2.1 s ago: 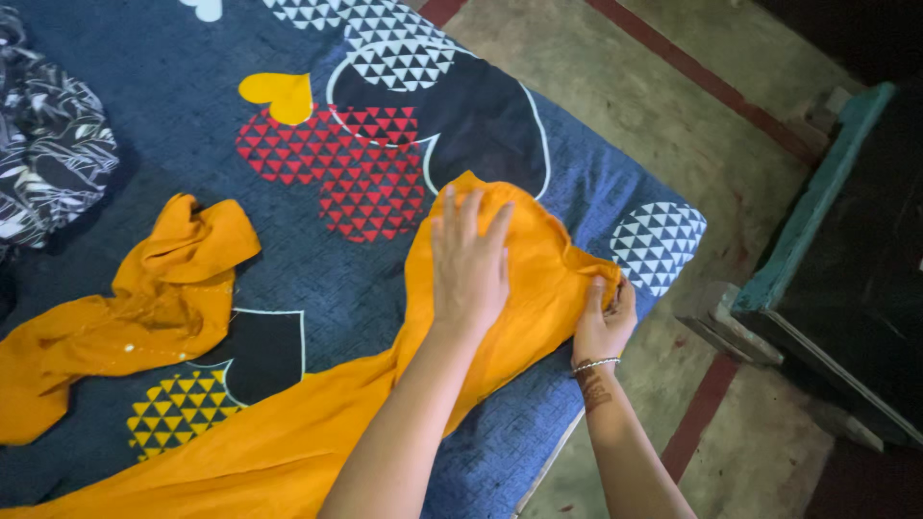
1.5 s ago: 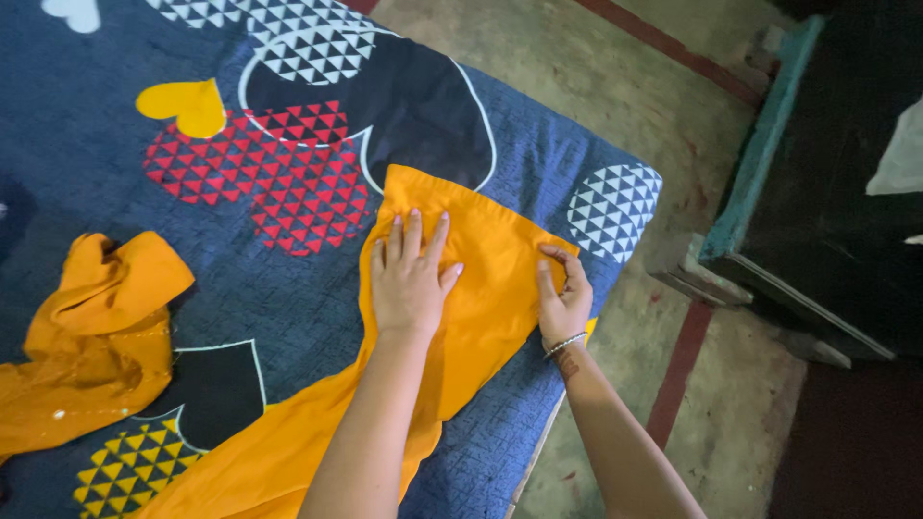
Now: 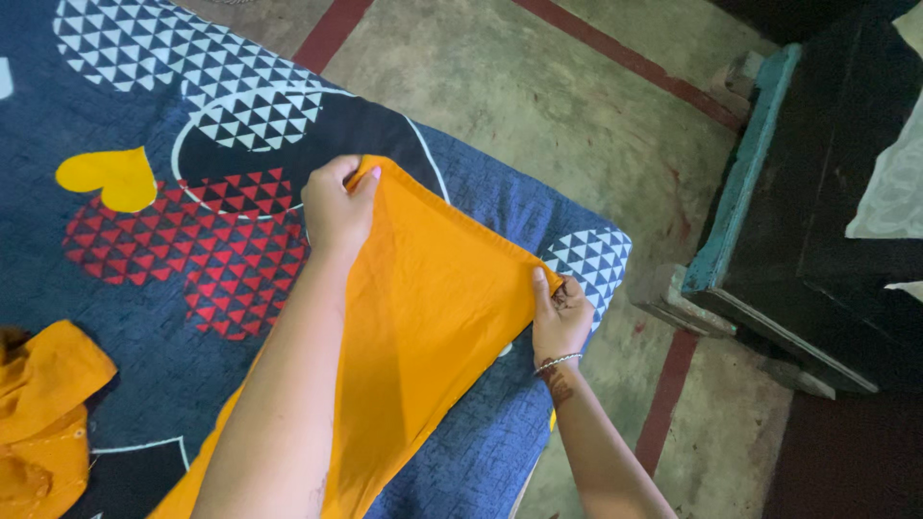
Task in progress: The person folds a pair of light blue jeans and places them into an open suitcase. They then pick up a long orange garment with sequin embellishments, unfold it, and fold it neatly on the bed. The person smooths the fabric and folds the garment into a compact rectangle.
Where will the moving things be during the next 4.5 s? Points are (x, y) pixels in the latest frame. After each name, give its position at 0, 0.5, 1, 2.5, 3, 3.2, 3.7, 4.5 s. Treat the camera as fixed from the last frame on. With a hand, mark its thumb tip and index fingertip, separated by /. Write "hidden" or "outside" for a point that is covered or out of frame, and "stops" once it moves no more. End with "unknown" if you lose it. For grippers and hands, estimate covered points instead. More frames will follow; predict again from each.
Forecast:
orange sequined trousers: (389, 353) (370, 362) (288, 418) outside outside outside outside outside
left hand: (373, 170)/(365, 163) (384, 206)/(362, 176) (392, 470)/(387, 451) (351, 502)/(335, 490) outside outside outside outside
right hand: (540, 271)/(537, 282) (540, 267)/(535, 287) (542, 259)/(542, 279) (525, 261)/(536, 261) (517, 272)/(530, 266) (406, 360)/(410, 333) (293, 478)/(263, 436) (284, 481)/(256, 434)

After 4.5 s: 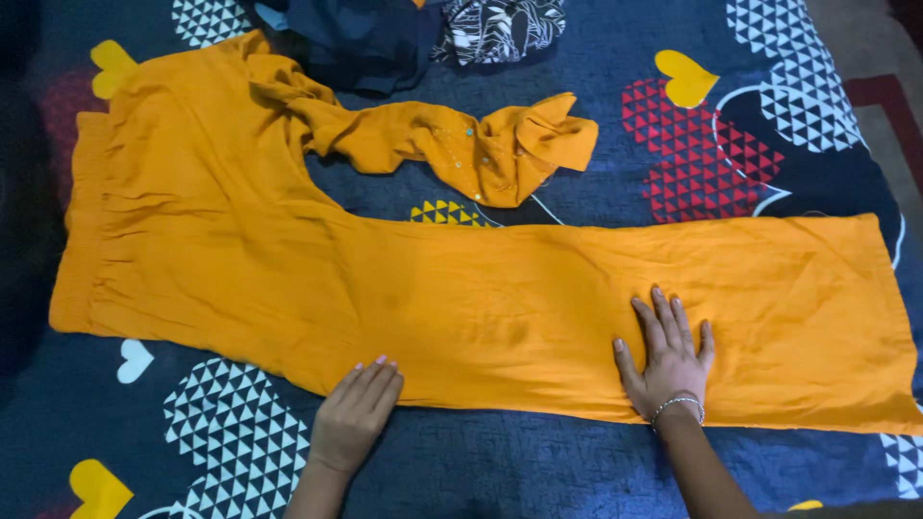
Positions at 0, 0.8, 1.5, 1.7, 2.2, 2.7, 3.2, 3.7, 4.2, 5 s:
orange sequined trousers: (389, 288) (369, 287) (334, 271) (322, 272) (297, 282) (281, 287) (278, 280) (297, 274) (310, 256) (331, 267)
left hand: (390, 391)/(396, 373) (336, 393)/(337, 335) (331, 395)/(321, 342) (327, 389)/(319, 345) (154, 383)/(162, 348) (59, 327)/(11, 304) (50, 340)/(4, 318) (150, 307)/(104, 269) (310, 313)/(291, 267) (333, 320)/(306, 262)
right hand: (618, 343)/(638, 299) (607, 330)/(639, 294) (339, 341)/(349, 285) (333, 341)/(338, 287) (329, 347)/(335, 290) (337, 344)/(340, 289) (329, 359)/(340, 285) (327, 361)/(340, 285) (330, 359)/(344, 286) (358, 342)/(366, 282)

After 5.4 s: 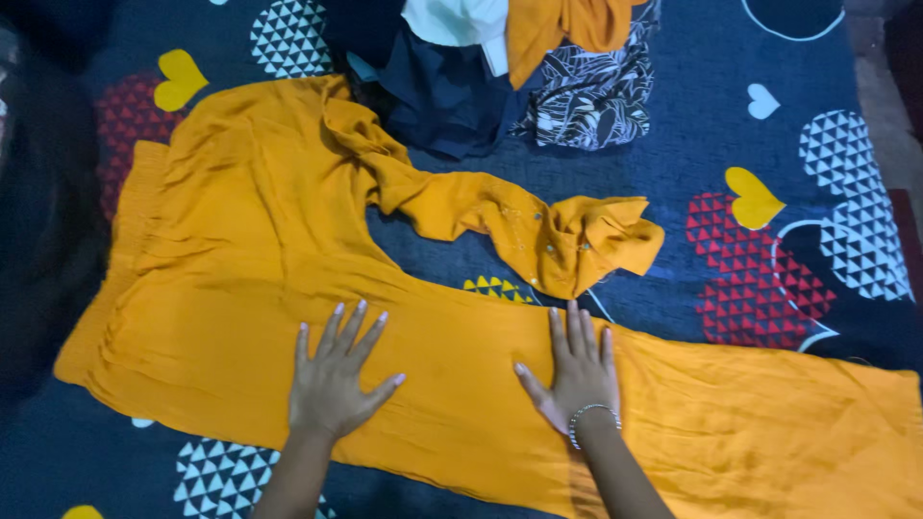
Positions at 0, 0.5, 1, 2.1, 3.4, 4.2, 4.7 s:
orange sequined trousers: (411, 324) (440, 344) (457, 340) (537, 404) (510, 382) (429, 322) (418, 330)
left hand: (400, 378)/(382, 314) (557, 400)/(548, 351) (580, 413)/(565, 354) (766, 464)/(767, 402) (665, 375)/(651, 330) (645, 265)/(641, 252) (660, 331)/(648, 291)
right hand: (519, 366)/(559, 304) (573, 420)/(582, 366) (609, 440)/(643, 378) (756, 450)/(804, 399) (691, 369)/(735, 329) (803, 204)/(793, 202) (790, 233)/(766, 234)

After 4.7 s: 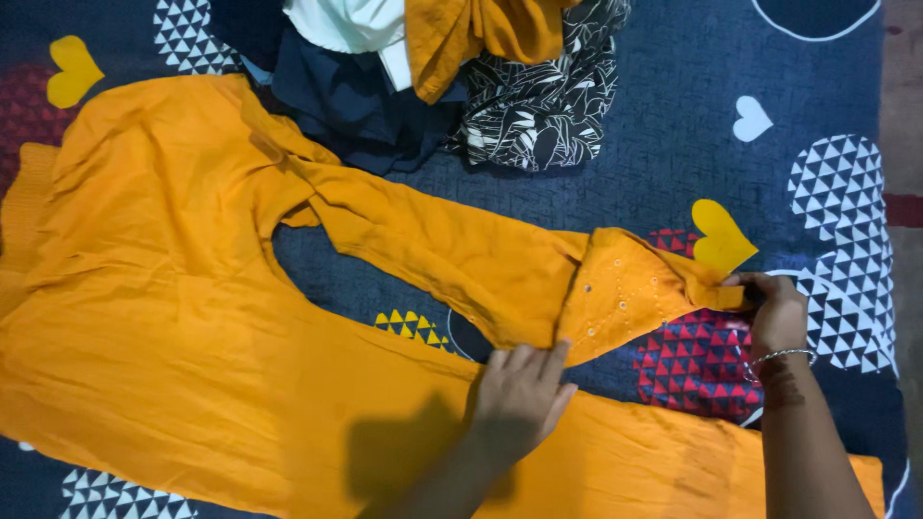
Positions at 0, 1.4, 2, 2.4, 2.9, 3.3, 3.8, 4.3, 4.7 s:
orange sequined trousers: (317, 360) (438, 237) (479, 253) (470, 270) (487, 272) (476, 281) (430, 273) (394, 274) (369, 285)
left hand: (573, 390)/(565, 342) (780, 400)/(783, 391) (809, 395)/(823, 381) (808, 391)/(839, 375) (702, 368)/(712, 346) (676, 378)/(679, 358) (526, 356)/(529, 326) (454, 336)/(452, 309) (417, 340)/(405, 333)
right hand: (763, 274)/(736, 272) (835, 188)/(831, 178) (837, 188)/(834, 173) (822, 209)/(824, 172) (848, 222)/(919, 215) (855, 267)/(916, 256) (572, 287)/(583, 238) (561, 302)/(581, 241) (558, 301)/(578, 243)

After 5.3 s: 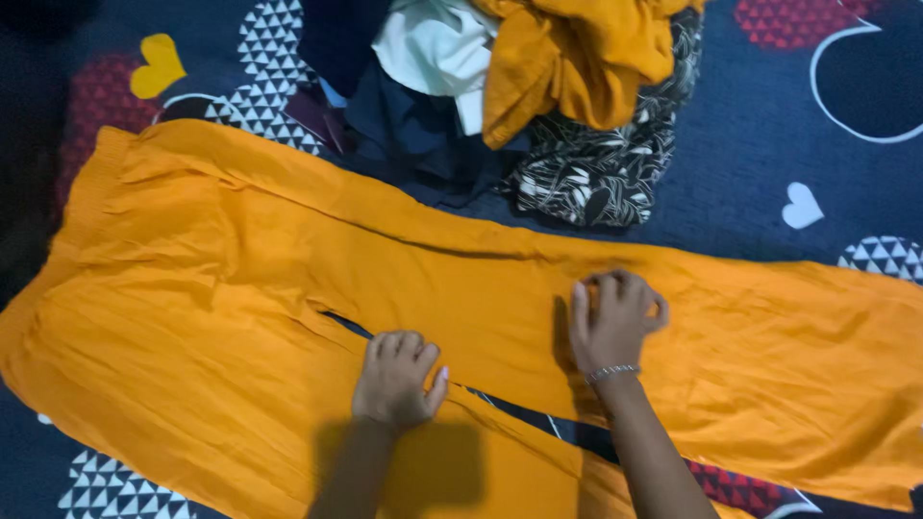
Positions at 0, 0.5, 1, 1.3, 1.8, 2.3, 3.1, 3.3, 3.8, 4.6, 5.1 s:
orange sequined trousers: (389, 303) (365, 298) (340, 285) (316, 248) (321, 260) (326, 275) (339, 269) (325, 268) (328, 272) (317, 266) (312, 271)
left hand: (443, 373)/(431, 355) (416, 375)/(402, 359) (396, 378)/(392, 356) (334, 280)/(341, 267) (318, 130)/(319, 116) (280, 164)/(270, 156) (266, 102)/(250, 88) (252, 111)/(234, 71) (149, 119)/(132, 124) (166, 266)/(96, 224) (164, 267)/(96, 221)
right hand: (574, 291)/(586, 281) (464, 227)/(481, 209) (395, 233)/(408, 224) (389, 232)/(402, 217) (380, 236)/(399, 210) (369, 232)/(397, 189) (366, 233)/(396, 181) (368, 233)/(398, 185) (372, 233)/(402, 185) (383, 231)/(414, 187) (388, 221)/(419, 186)

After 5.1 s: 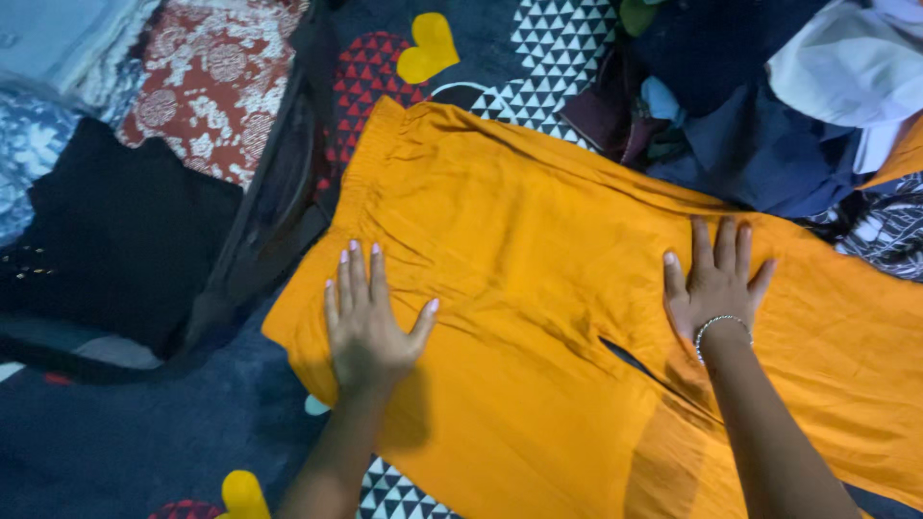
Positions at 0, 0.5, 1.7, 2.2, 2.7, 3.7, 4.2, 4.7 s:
orange sequined trousers: (606, 317) (604, 362) (570, 426) (542, 381) (603, 357) (570, 302) (564, 258) (581, 257)
left hand: (433, 302)/(372, 247) (427, 315)/(363, 253) (235, 432)/(272, 391) (236, 407)/(256, 388) (336, 239)/(353, 232) (371, 215)/(391, 204) (404, 140)/(410, 132) (473, 233)/(458, 172)
right hand: (668, 257)/(702, 218) (463, 458)/(500, 380) outside (558, 502)/(553, 482) (627, 341)/(625, 314) (621, 267)/(611, 239) (617, 189)/(621, 180) (536, 237)/(569, 191)

